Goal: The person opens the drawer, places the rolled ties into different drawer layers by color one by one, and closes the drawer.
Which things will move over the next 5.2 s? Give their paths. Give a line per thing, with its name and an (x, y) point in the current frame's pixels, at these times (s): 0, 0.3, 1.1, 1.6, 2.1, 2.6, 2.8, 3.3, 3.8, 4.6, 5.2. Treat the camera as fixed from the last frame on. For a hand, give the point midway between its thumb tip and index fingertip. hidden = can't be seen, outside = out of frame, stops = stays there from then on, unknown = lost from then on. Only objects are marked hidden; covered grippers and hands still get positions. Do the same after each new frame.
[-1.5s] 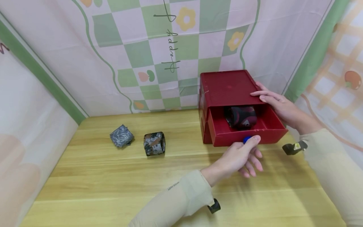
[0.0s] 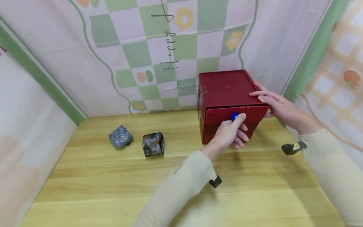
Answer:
red drawer with blue knob: (216, 131) (216, 131) (216, 131) (216, 131) (216, 131) (226, 129) (227, 129) (226, 129) (227, 129) (227, 130) (229, 132)
left hand: (253, 122) (252, 120) (251, 121) (251, 122) (248, 132) (245, 135) (245, 135) (244, 133) (244, 134) (244, 135) (246, 138)

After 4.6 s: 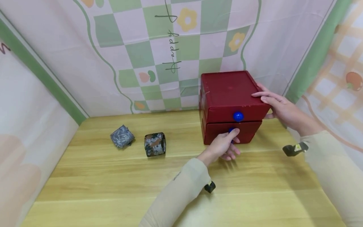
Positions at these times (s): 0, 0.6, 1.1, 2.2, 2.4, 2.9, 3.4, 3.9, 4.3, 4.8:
red drawer with blue knob: (232, 131) (233, 132) (234, 133) (236, 136) (237, 137) (238, 138) (240, 142) (240, 143) (240, 145) (241, 147)
left hand: (246, 136) (247, 139) (249, 142) (253, 151) (252, 154) (253, 159) (256, 168) (258, 167) (257, 171) (259, 177)

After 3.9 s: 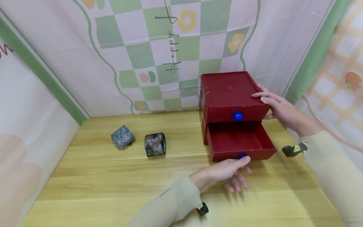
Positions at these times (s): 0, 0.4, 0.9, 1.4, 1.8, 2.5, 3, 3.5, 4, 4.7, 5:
left hand: (258, 167) (257, 171) (258, 177) (258, 177) (258, 178) (261, 183) (248, 165) (203, 129) (172, 113) (160, 124) (160, 130)

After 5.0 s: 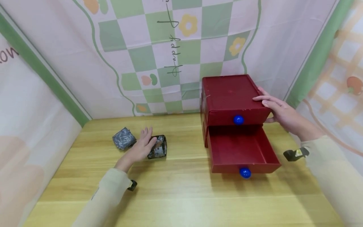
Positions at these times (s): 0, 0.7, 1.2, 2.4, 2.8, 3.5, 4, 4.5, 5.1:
rolled brown and green floral tie: (158, 147) (157, 147) (157, 149) (161, 149) (162, 149) (165, 149) (168, 147) (167, 147) (171, 146)
left hand: (161, 132) (163, 137) (164, 139) (170, 143) (171, 143) (174, 142) (177, 141) stops

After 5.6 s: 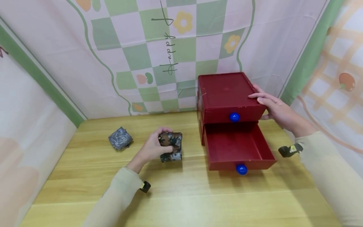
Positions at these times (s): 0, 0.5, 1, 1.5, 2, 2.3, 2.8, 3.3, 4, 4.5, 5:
rolled brown and green floral tie: (171, 147) (174, 148) (178, 148) (184, 147) (196, 144) (207, 143) (218, 142) (227, 142) (233, 143) (235, 144) (235, 145)
left hand: (180, 140) (183, 141) (187, 141) (193, 138) (206, 135) (216, 134) (227, 133) (235, 133) (240, 134) stops

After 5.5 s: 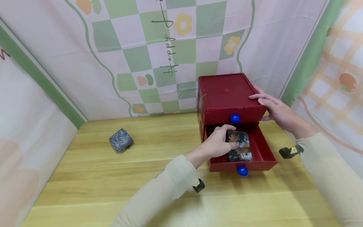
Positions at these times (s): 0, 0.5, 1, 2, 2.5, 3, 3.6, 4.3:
left hand: (245, 136) (245, 137) (245, 139) (247, 147) (248, 147) (248, 147) (255, 155) (274, 213)

